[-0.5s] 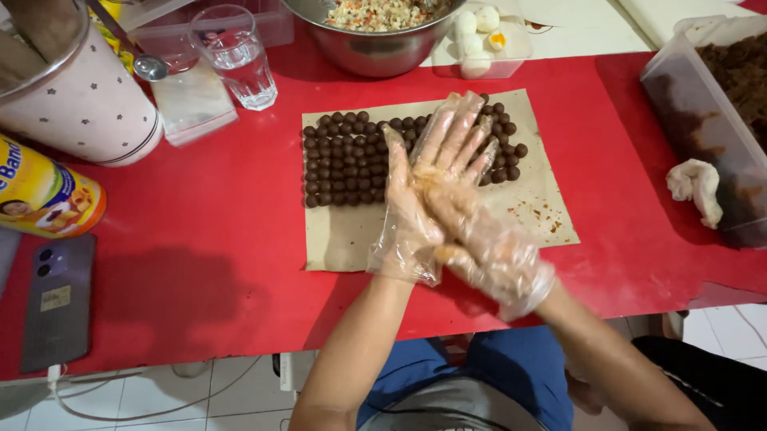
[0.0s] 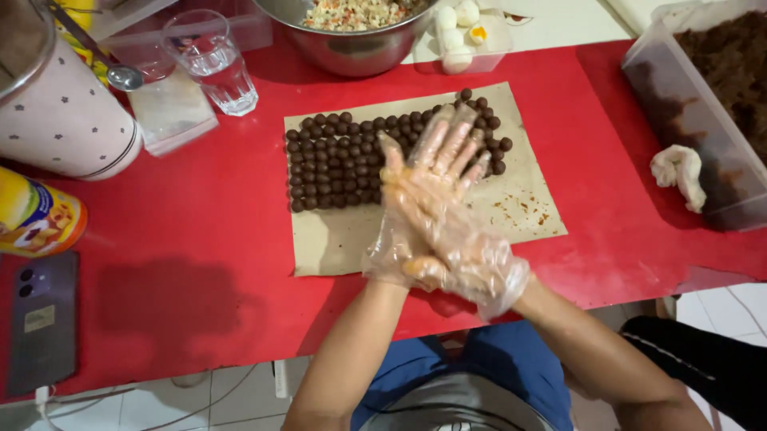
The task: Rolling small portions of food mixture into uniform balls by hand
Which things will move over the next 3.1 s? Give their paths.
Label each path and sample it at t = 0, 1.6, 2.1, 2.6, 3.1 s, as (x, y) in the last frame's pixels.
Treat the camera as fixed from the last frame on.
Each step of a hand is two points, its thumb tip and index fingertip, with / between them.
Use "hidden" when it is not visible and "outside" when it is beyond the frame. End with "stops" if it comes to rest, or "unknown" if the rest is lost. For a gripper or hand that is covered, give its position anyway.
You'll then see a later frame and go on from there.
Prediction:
left hand: (381, 147)/(445, 116) (380, 142)/(436, 114) (363, 143)/(422, 104) (370, 146)/(431, 114) (383, 147)/(443, 117)
right hand: (410, 271)/(396, 193) (459, 228)/(444, 171) (414, 243)/(411, 179) (426, 273)/(420, 214) (428, 238)/(418, 183)

